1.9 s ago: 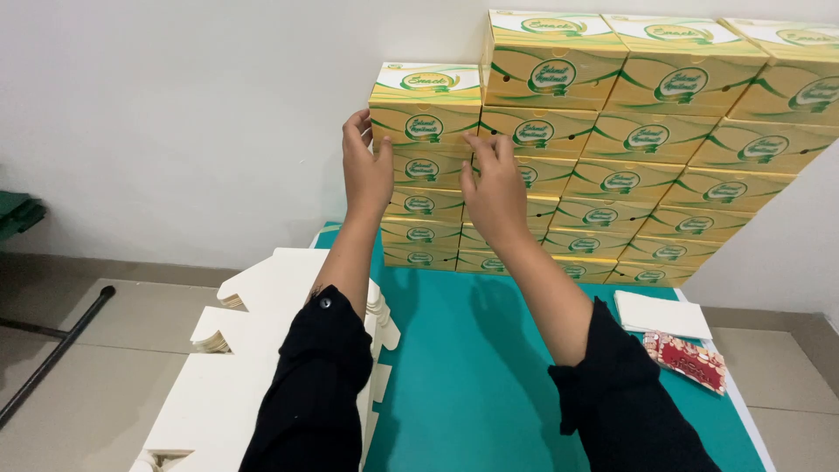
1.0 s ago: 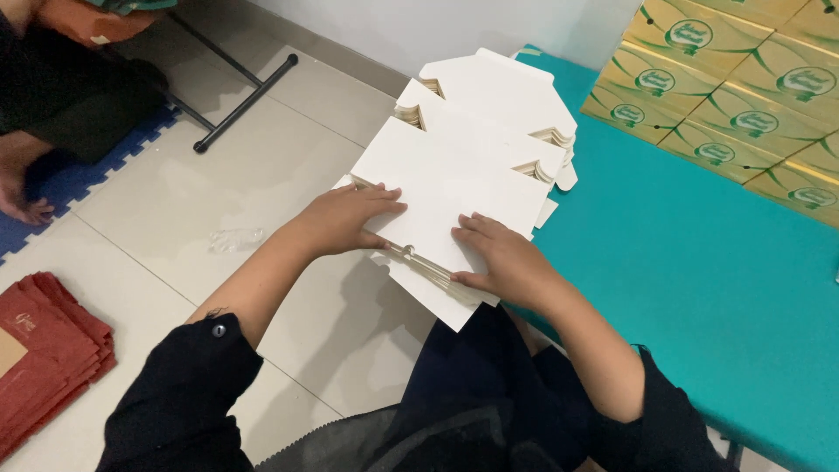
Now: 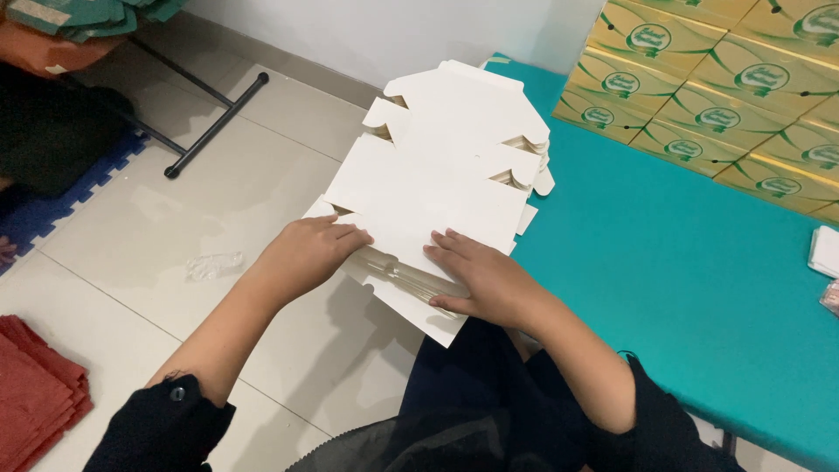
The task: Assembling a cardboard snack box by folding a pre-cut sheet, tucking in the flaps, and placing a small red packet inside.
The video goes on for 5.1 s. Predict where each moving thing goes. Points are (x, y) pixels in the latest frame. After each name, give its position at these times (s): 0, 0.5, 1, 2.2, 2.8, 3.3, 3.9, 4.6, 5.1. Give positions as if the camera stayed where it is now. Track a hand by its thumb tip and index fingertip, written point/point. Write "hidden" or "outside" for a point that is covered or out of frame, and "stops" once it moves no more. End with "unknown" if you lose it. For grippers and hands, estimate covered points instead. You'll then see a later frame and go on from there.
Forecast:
pre-cut cardboard box sheet, white with a yellow printed side: (433, 184) (435, 177) (672, 273) (713, 282) (764, 309) (807, 312) (799, 305) (763, 319) outside
left hand: (346, 247)/(364, 236) (368, 244)/(389, 222) (574, 357)/(602, 328) (628, 404)/(648, 321) (602, 420)/(694, 349) (603, 379)/(667, 345) (625, 418)/(679, 341) (645, 417)/(658, 331) (737, 436)/(771, 421)
right hand: (435, 303)/(431, 251) (451, 265)/(429, 238) (669, 400)/(654, 362) (685, 352)/(693, 319) (671, 357)/(700, 334) (685, 394)/(697, 333) (688, 388)/(691, 340) (657, 415)/(672, 364) (755, 386)/(735, 362)

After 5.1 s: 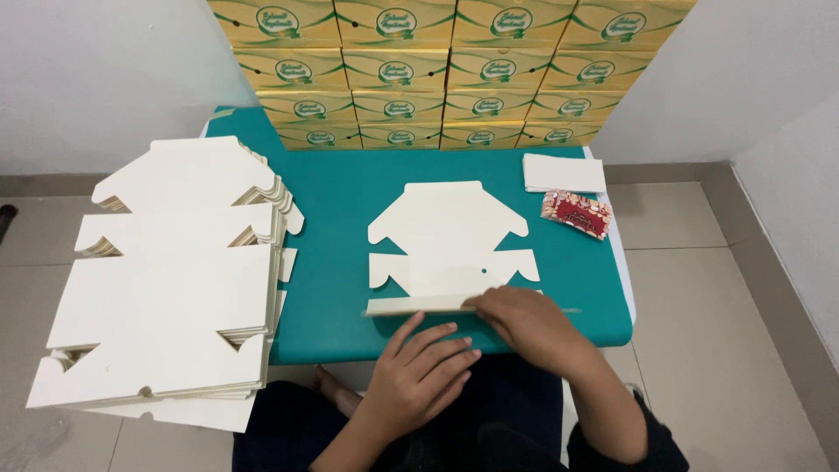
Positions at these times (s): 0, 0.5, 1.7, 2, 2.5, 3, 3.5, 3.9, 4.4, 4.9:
pre-cut cardboard box sheet, white with a yellow printed side: (452, 269) (455, 251) (458, 262) (458, 262) (458, 261) (458, 259) (464, 262) (469, 265) (466, 247) (458, 248)
left hand: (466, 374)/(476, 353) (477, 342)/(449, 293) (469, 360)/(446, 306) (468, 364)/(450, 306) (452, 357)/(432, 306) (407, 317)/(364, 281) (403, 310)/(383, 290) (404, 318)/(395, 304) (392, 267)/(378, 250) (437, 303)/(411, 270)
right hand: (485, 321)/(473, 306) (468, 238)/(456, 220) (493, 319)/(487, 308) (506, 315)/(504, 306) (507, 319)/(501, 306) (520, 309)/(544, 276) (523, 309)/(554, 275) (545, 310)/(556, 287) (546, 285)/(552, 263) (471, 317)/(465, 299)

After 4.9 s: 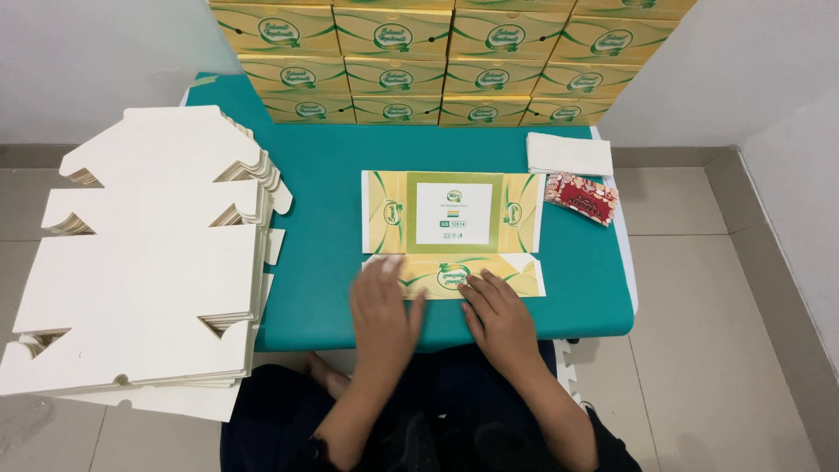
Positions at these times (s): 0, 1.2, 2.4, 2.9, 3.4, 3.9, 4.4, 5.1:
pre-cut cardboard box sheet, white with a yellow printed side: (452, 232) (452, 232) (456, 224) (445, 233) (441, 244) stops
left hand: (428, 290)/(401, 254) (450, 347)/(440, 293) (422, 345)/(393, 296) (364, 315)/(349, 289) (326, 307)/(332, 282) (318, 290)/(316, 288) (338, 306)/(333, 292) (345, 328)/(332, 292)
right hand: (463, 304)/(457, 285) (463, 310)/(460, 296) (529, 232)/(527, 219) (491, 297)/(470, 277) (410, 332)/(407, 301) (355, 331)/(339, 302) (344, 325)/(338, 299) (349, 324)/(341, 292)

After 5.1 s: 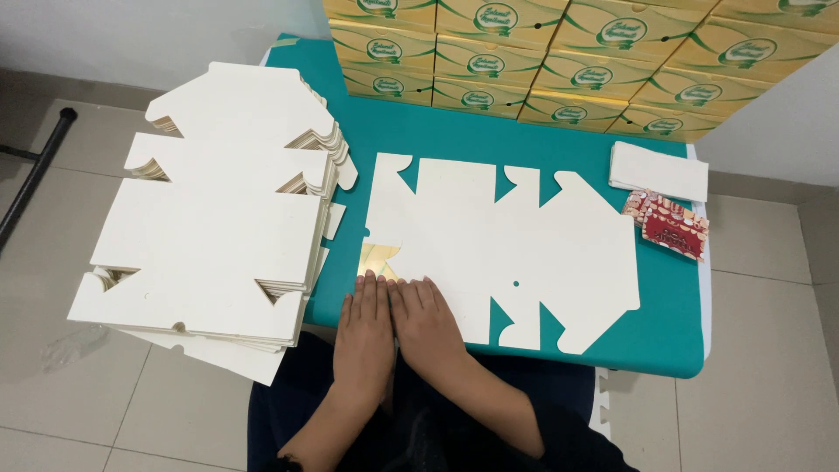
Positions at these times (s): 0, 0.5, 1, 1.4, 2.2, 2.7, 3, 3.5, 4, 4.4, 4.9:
left hand: (388, 318)/(381, 280) (390, 315)/(396, 276) (411, 319)/(409, 275) (410, 315)/(411, 279) (405, 310)/(408, 278) (464, 335)/(450, 287) (514, 360)/(489, 300) (510, 370)/(484, 303) (500, 357)/(485, 304) (501, 360)/(489, 305) (505, 363)/(508, 304)
right hand: (395, 316)/(391, 282) (441, 334)/(438, 301) (468, 279)/(465, 253) (434, 298)/(427, 285) (439, 301)/(426, 275) (484, 343)/(490, 295) (500, 357)/(506, 308) (522, 306)/(532, 266) (501, 333)/(502, 308) (508, 340)/(510, 311) (508, 361)/(516, 316)

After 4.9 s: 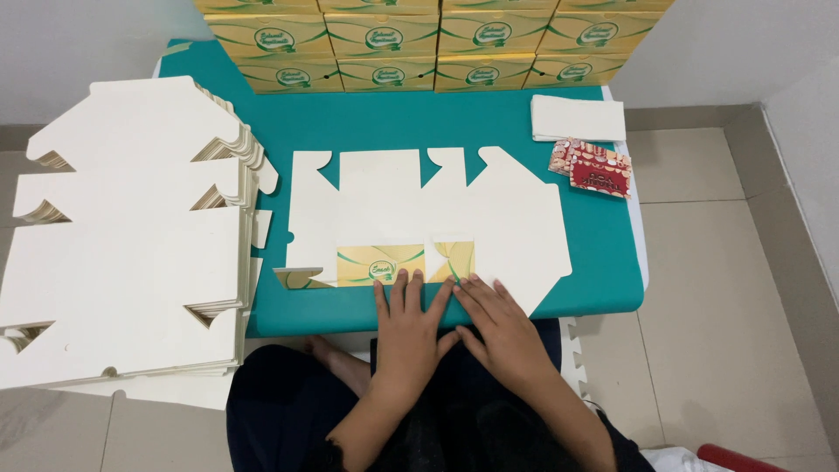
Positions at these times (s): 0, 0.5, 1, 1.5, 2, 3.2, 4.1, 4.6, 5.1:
pre-cut cardboard box sheet, white with a yellow printed side: (426, 223) (426, 220) (426, 218) (423, 219) (438, 229) (442, 214) (425, 273) (412, 251) (420, 244)
left hand: (457, 333)/(448, 275) (481, 326)/(452, 275) (497, 332)/(481, 274) (510, 336)/(480, 278) (451, 333)/(445, 298) (398, 339)/(396, 334) (295, 314)/(284, 308) (289, 326)/(278, 293) (308, 316)/(291, 289)
right hand: (457, 331)/(457, 286) (521, 267)/(542, 241) (497, 292)/(494, 274) (590, 284)/(580, 255) (528, 345)/(523, 335) (432, 340)/(420, 324) (425, 379)/(407, 364) (358, 306)/(354, 289) (342, 271)/(338, 234)

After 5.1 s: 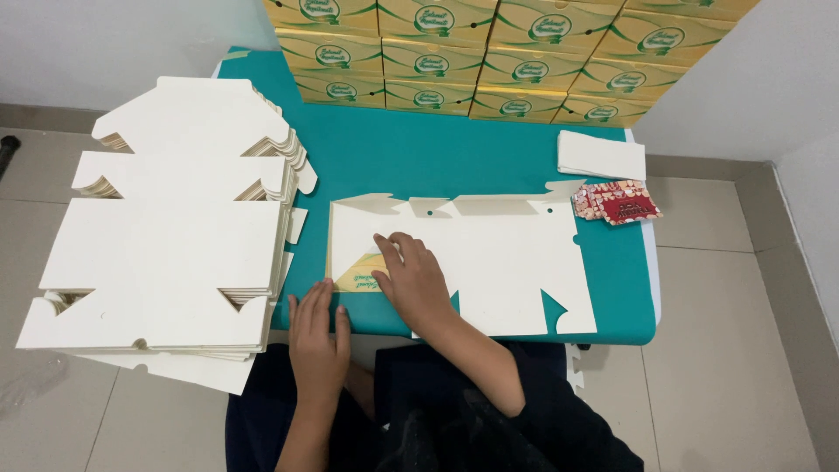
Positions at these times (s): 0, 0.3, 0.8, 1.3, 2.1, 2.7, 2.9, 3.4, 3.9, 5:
left hand: (341, 310)/(329, 282) (357, 315)/(346, 278) (374, 314)/(352, 282) (379, 318)/(374, 272) (412, 319)/(408, 279) (426, 312)/(408, 280) (439, 330)/(430, 299) (467, 338)/(451, 291) (466, 350)/(457, 298) (471, 353)/(453, 299)
right hand: (378, 272)/(380, 236) (371, 305)/(362, 276) (392, 330)/(395, 296) (418, 359)/(407, 306) (437, 293)/(430, 273) (430, 340)/(432, 297) (441, 341)/(435, 294) (485, 345)/(493, 294) (490, 290)/(508, 260) (489, 321)/(494, 297)

